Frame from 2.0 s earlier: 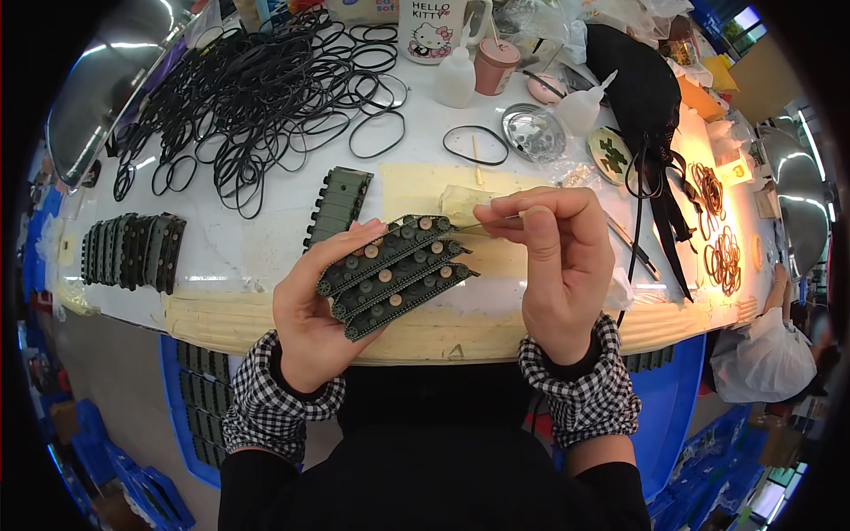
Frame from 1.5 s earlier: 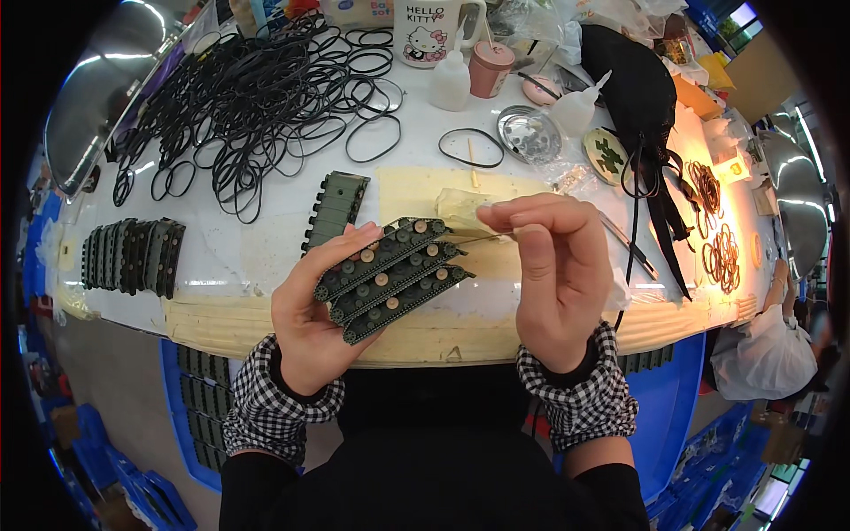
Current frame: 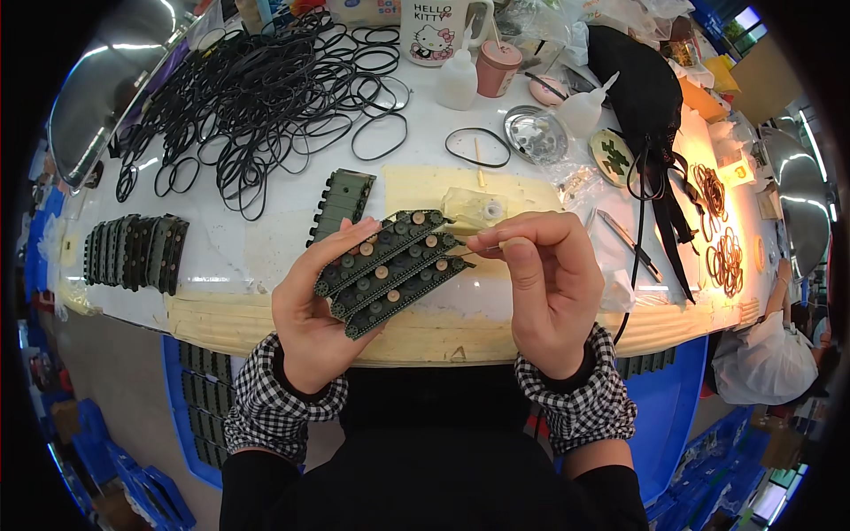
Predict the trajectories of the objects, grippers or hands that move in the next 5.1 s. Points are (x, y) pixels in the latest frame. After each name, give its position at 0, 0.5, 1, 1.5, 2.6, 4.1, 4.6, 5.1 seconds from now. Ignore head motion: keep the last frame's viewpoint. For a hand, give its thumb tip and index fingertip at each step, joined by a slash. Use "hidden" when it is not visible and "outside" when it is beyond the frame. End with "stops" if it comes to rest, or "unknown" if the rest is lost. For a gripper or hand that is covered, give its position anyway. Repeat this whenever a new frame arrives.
stack of green toy tank chassis: (390, 271) (391, 270) (405, 282) (406, 283) (400, 280) hidden (394, 273) (397, 279)
thin needle applicator: (478, 251) (510, 215) (468, 228) (453, 235) (444, 247) (447, 264) (516, 208) (404, 251)
left hand: (395, 301)/(368, 228) (390, 300)/(366, 229) (406, 307)/(387, 243) (407, 306)/(390, 244) (407, 314)/(378, 243) unknown
right hand: (505, 239)/(504, 235) (532, 214)/(539, 212) (488, 221)/(487, 213) (477, 225)/(474, 219) (470, 247)/(473, 236) (475, 254)/(476, 245) (536, 214)/(547, 210) (423, 243)/(430, 233)

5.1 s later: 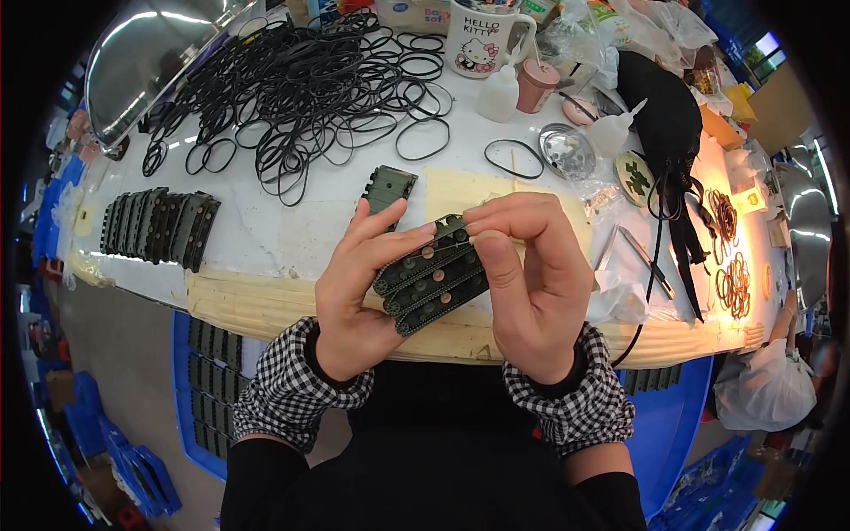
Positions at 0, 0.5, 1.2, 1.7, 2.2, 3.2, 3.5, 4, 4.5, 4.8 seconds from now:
thin needle applicator: (454, 244) (498, 234) (542, 251) (458, 270) (540, 225) (465, 282) (462, 285) (545, 228) (511, 256) (437, 251)
left hand: (444, 298)/(430, 238) (441, 297)/(428, 238) (442, 300)/(426, 235) (441, 299)/(426, 234) (443, 297)/(426, 233) (440, 298)/(406, 227) unknown
right hand: (472, 238)/(479, 230) (523, 227)/(524, 218) (572, 244)/(574, 238) (476, 260)/(485, 253) (570, 223)/(572, 222) (481, 274)/(488, 269) (477, 275)/(486, 269) (574, 225)/(579, 226) (525, 250)/(534, 244) (454, 243)/(459, 235)

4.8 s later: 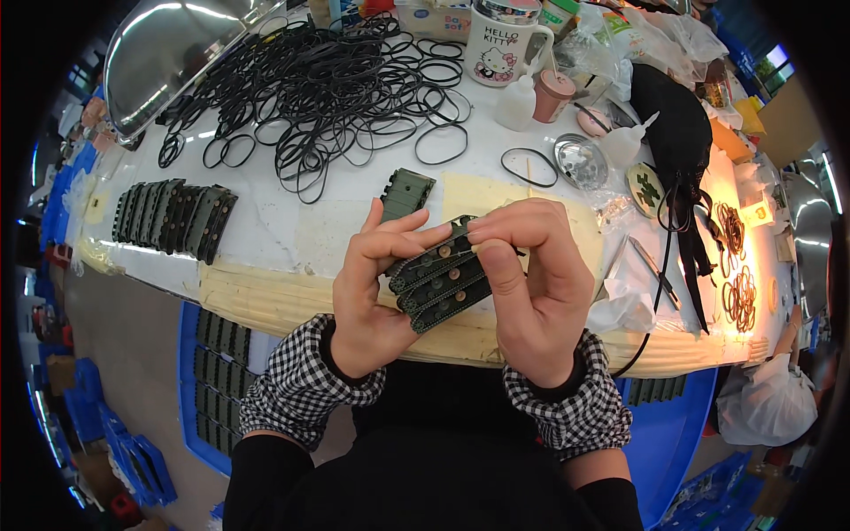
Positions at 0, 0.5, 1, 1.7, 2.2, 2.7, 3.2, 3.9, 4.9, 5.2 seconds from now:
stack of green toy tank chassis: (453, 272) (453, 272) (452, 271) (451, 270) (443, 264) (436, 255) (441, 259) (442, 259) (474, 308) (474, 308)
thin needle applicator: (457, 254) (459, 254) (456, 266) (452, 265) (554, 227) (559, 243) (452, 283) (562, 228) (457, 274) (458, 274)
right hand: (473, 246)/(478, 238) (480, 247)/(485, 240) (471, 255)/(481, 253) (468, 255)/(479, 252) (585, 223)/(589, 217) (576, 242)/(586, 239) (465, 275)/(471, 267) (584, 227)/(588, 224) (479, 265)/(476, 254) (474, 268)/(474, 260)

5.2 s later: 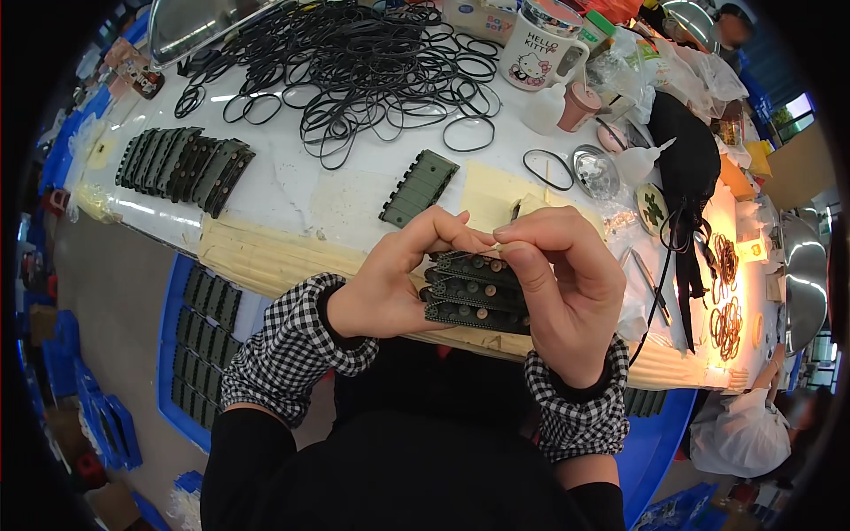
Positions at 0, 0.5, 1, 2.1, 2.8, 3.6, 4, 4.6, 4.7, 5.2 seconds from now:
stack of green toy tank chassis: (489, 291) (488, 291) (487, 291) (494, 343) (494, 342) (495, 344) (494, 342) (495, 342) (495, 343) (481, 269)
thin needle applicator: (486, 251) (484, 267) (472, 270) (574, 222) (497, 291) (582, 221) (479, 310) (508, 293) (553, 249) (569, 216)
left hand: (475, 319)/(474, 250) (474, 323)/(475, 251) (473, 320)/(472, 251) (474, 359)/(492, 303) (479, 361)/(519, 281) (476, 363)/(493, 307) (471, 363)/(524, 277) (477, 359)/(506, 296) (473, 366)/(504, 303) (464, 302)/(463, 228)
right hand: (503, 247)/(504, 239) (500, 254)/(506, 247) (489, 261)/(495, 251) (593, 225)/(602, 223) (515, 279)/(516, 271) (602, 225)/(609, 225) (491, 297)/(498, 290) (529, 269)/(529, 265) (583, 240)/(582, 237) (586, 223)/(604, 198)

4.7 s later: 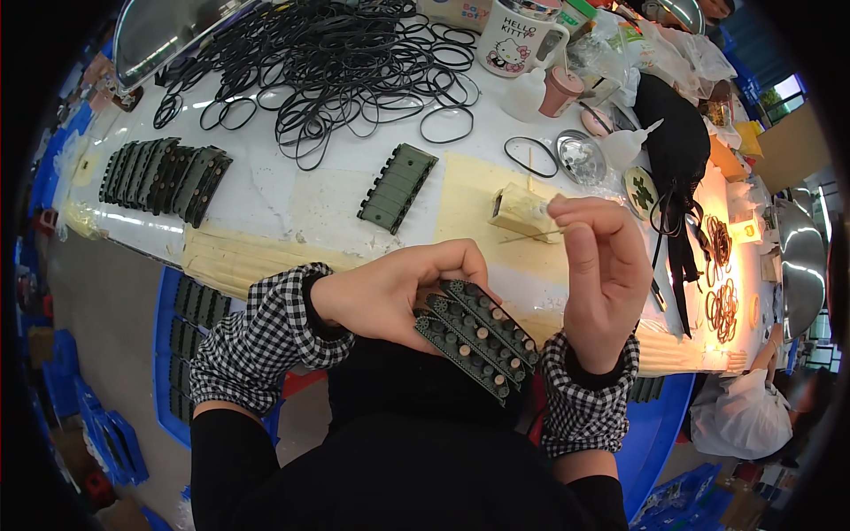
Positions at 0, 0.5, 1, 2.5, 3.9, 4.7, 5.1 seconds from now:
stack of green toy tank chassis: (477, 337) (458, 261) (460, 272) (439, 225) (450, 242) (446, 238) (442, 231)
thin needle applicator: (531, 236) (549, 201) (549, 201) (549, 201) (565, 206) (545, 220) (551, 203)
left hand: (456, 361)/(484, 295) (442, 296)/(436, 220) (458, 322)/(459, 205) (428, 254)/(430, 183) (432, 270)/(445, 206) (431, 266)/(442, 200) (432, 260)/(438, 195)
right hand: (563, 226)/(562, 223) (568, 209)/(585, 182) (481, 296)/(551, 172) (571, 220)/(608, 176) (592, 197)/(587, 200) (579, 210)/(568, 213) (568, 206)/(578, 209)

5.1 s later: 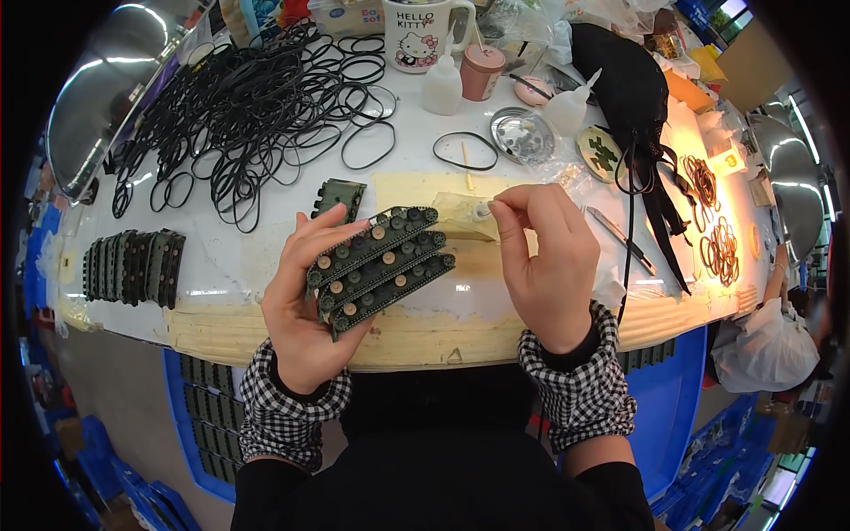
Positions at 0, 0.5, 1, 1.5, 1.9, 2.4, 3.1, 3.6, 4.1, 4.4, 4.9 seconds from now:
stack of green toy tank chassis: (377, 268) (373, 265) (378, 265) (394, 280) (394, 279) (388, 276) (392, 276) (388, 272) (388, 271) (394, 273) (403, 280)
thin needle applicator: (486, 206) (477, 243) (489, 204) (476, 217) (480, 214) (492, 230) (486, 227) (479, 251) (485, 243) (505, 204) (454, 227)
left hand: (377, 297)/(361, 234) (374, 293)/(354, 231) (375, 294)/(358, 231) (389, 306)/(380, 246) (389, 306)/(380, 246) (384, 305)/(371, 242) (394, 303)/(372, 241) (387, 301)/(370, 237) (386, 303)/(371, 238) (393, 300)/(376, 239) (398, 308)/(393, 247)
right hand: (508, 203)/(520, 203) (509, 225)/(506, 223) (512, 202)/(519, 204) (509, 199)/(503, 200) (515, 197)/(510, 197) (522, 220)/(528, 214) (517, 215)/(512, 211) (513, 235)/(510, 228) (520, 224)/(514, 219) (523, 201)/(531, 202) (479, 215)/(476, 210)

